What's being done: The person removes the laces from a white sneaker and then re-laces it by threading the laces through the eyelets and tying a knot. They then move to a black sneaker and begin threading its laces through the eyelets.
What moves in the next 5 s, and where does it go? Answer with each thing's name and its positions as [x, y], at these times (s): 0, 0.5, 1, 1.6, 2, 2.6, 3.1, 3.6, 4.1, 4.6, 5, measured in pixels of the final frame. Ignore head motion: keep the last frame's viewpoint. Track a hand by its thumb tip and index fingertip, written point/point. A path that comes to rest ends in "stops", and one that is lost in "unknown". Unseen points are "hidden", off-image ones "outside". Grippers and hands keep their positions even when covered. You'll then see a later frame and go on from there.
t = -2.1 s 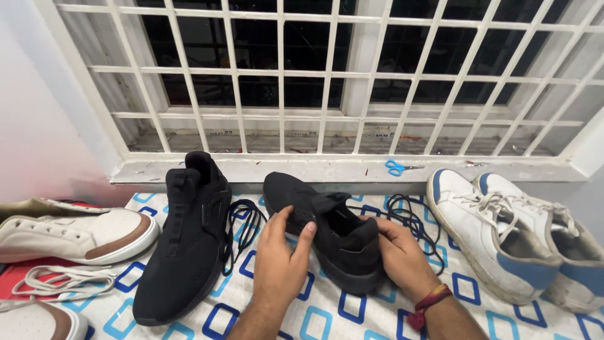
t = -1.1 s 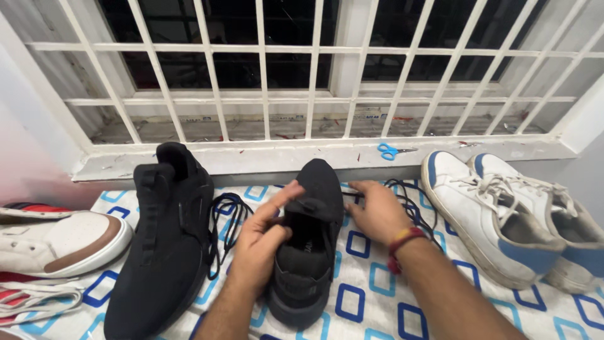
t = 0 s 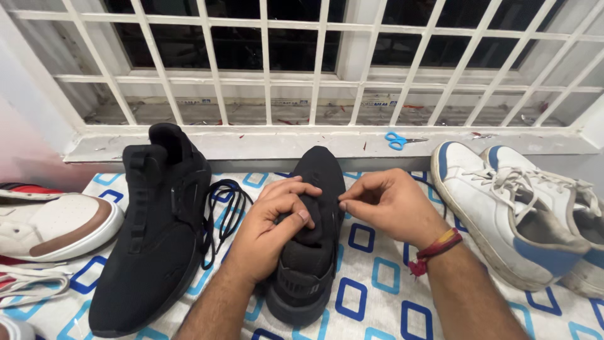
black shoelace: [340, 210] [408, 190] [406, 193] [364, 218] [370, 220] [367, 221] [366, 222] [363, 219] [372, 223] [396, 186] [371, 228]
left hand: [305, 217]/[307, 227] [302, 213]/[314, 198] [305, 217]/[290, 162] [304, 222]/[308, 183] [297, 211]/[304, 189] [300, 220]/[316, 185] [297, 221]/[323, 194] [294, 221]/[319, 201] [295, 217]/[312, 193] [329, 203]/[297, 195] [317, 205]/[299, 196]
right hand: [345, 207]/[342, 206] [328, 198]/[327, 200] [332, 191]/[325, 199] [333, 180]/[329, 180] [334, 189]/[333, 190] [332, 186]/[330, 189] [332, 185]/[332, 188] [330, 186]/[327, 188] [334, 184]/[330, 188] [320, 199]/[317, 201] [335, 185]/[333, 190]

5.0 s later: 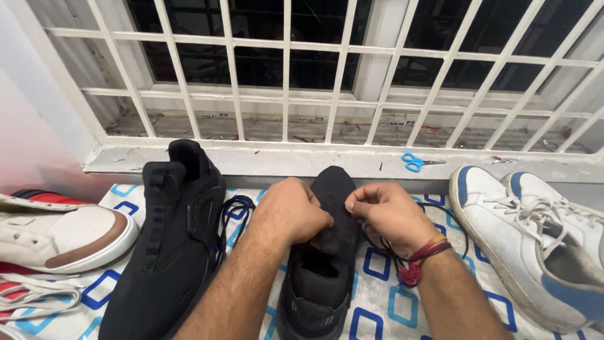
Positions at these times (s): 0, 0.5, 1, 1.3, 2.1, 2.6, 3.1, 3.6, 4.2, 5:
black shoelace: [385, 251] [419, 210] [417, 209] [415, 209] [420, 215] [424, 210] [421, 209] [419, 212] [378, 261] [380, 248]
left hand: [330, 225]/[312, 215] [323, 220]/[313, 214] [324, 213]/[317, 214] [330, 211]/[320, 213] [318, 208]/[322, 201] [318, 204]/[319, 211] [318, 190]/[317, 191] [321, 206]/[315, 199] [317, 227]/[323, 199] [314, 192]/[321, 198]
right hand: [349, 204]/[346, 209] [340, 207]/[338, 213] [340, 207]/[335, 212] [338, 201]/[335, 204] [334, 199]/[338, 198] [339, 209]/[338, 196] [336, 199]/[337, 193] [337, 184]/[319, 177] [343, 188]/[326, 173] [339, 184]/[329, 164]

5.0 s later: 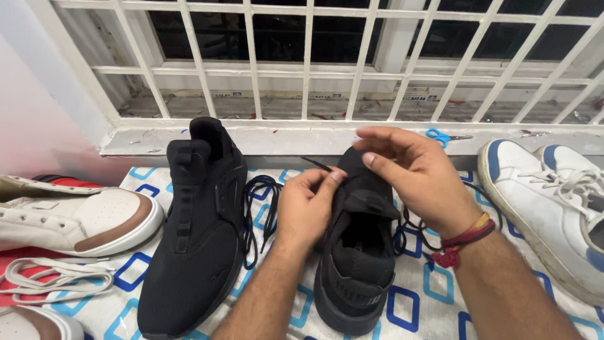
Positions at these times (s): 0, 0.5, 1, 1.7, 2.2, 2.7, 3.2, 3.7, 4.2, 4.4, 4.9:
black sneaker: [359, 233] [359, 233] [359, 233] [353, 231] [349, 234] [351, 231] [354, 233] [347, 231] [359, 236] [354, 240] [338, 247]
black shoelace: [406, 227] [406, 218] [412, 228] [417, 228] [443, 219] [425, 224] [419, 212] [411, 214] [423, 220] [413, 213] [439, 206]
left hand: [336, 171]/[342, 177] [302, 161]/[309, 167] [346, 178]/[345, 176] [350, 178]/[348, 169] [342, 182]/[340, 173] [319, 156]/[314, 159] [350, 173]/[343, 171] [315, 153]/[321, 165] [354, 174]/[345, 186] [346, 169]/[342, 182] [366, 188]/[363, 186]
right hand: [366, 162]/[354, 141] [380, 187]/[374, 187] [371, 186]/[369, 194] [399, 228]/[391, 212] [469, 182]/[458, 180] [409, 235]/[408, 218] [405, 216]/[393, 220] [429, 201]/[421, 216] [396, 234]/[389, 210] [393, 240]/[394, 233] [386, 261]/[392, 253]

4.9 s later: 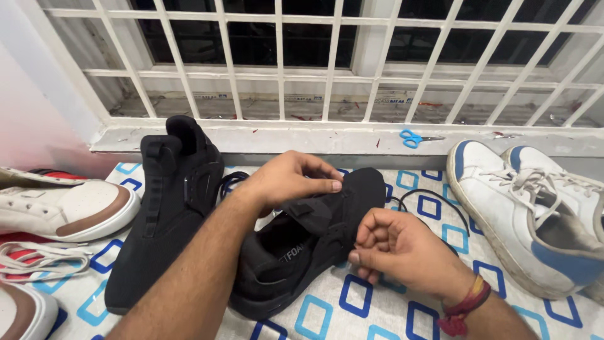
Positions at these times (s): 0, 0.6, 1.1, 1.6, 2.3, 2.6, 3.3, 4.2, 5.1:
black shoelace: [406, 203] [429, 229] [371, 271] [414, 229] [378, 228] [406, 209] [396, 214] [407, 203] [375, 282]
left hand: [338, 185]/[338, 184] [313, 153]/[324, 167] [337, 189]/[335, 191] [294, 147]/[289, 131] [312, 155]/[318, 161] [282, 133]/[280, 131] [315, 154]/[317, 161] [326, 166]/[324, 175] [314, 182]/[324, 176]
right hand: [354, 254]/[361, 247] [534, 164]/[515, 165] [351, 265]/[354, 253] [492, 168]/[487, 168] [407, 226]/[391, 217] [532, 162]/[538, 144] [409, 216]/[403, 235] [368, 265]/[365, 220] [381, 243]/[374, 227]

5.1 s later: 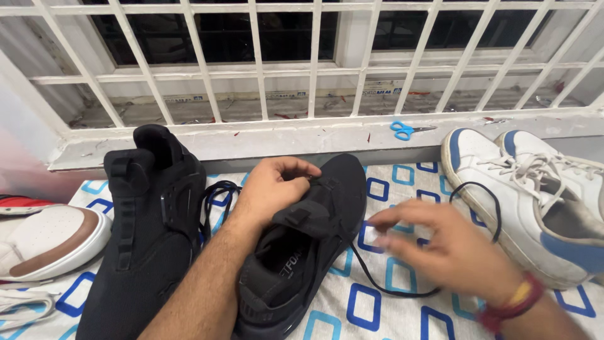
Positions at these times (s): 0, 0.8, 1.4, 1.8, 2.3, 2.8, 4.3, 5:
black shoelace: [377, 283] [419, 249] [432, 215] [451, 219] [430, 221] [421, 218] [443, 232] [439, 237]
left hand: [305, 184]/[315, 176] [324, 187]/[321, 184] [314, 159]/[309, 176] [324, 172]/[324, 170] [287, 142]/[296, 161] [311, 207]/[309, 193] [287, 193]/[296, 163] [292, 197]/[310, 191]
right hand: [383, 245]/[374, 228] [422, 244]/[432, 263] [460, 174]/[471, 154] [332, 194]/[329, 156] [461, 155]/[458, 147] [425, 143]/[426, 145] [327, 180]/[322, 184] [322, 175]/[318, 199]

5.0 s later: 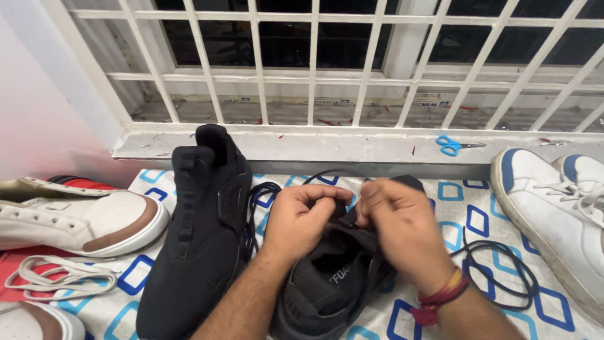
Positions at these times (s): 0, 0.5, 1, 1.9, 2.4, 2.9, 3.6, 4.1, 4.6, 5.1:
black sneaker: [342, 255] [344, 256] [347, 254] [346, 251] [352, 249] [349, 250] [341, 258] [339, 258] [351, 252] [354, 253]
black shoelace: [486, 260] [488, 260] [490, 261] [497, 258] [422, 267] [500, 255] [473, 252] [478, 251] [495, 252] [338, 197]
left hand: [330, 203]/[347, 198] [332, 205]/[343, 157] [344, 211]/[364, 183] [331, 201]/[333, 188] [335, 205]/[340, 198] [329, 201]/[330, 185] [326, 195]/[333, 187] [336, 201]/[342, 201] [301, 173]/[310, 178] [332, 182]/[333, 185]
right hand: [364, 185]/[356, 208] [383, 183]/[360, 176] [372, 188]/[379, 165] [366, 207]/[350, 192] [430, 160]/[422, 153] [346, 204]/[338, 202] [344, 214]/[358, 183] [348, 208]/[361, 185] [346, 203]/[329, 206] [404, 166]/[348, 169]

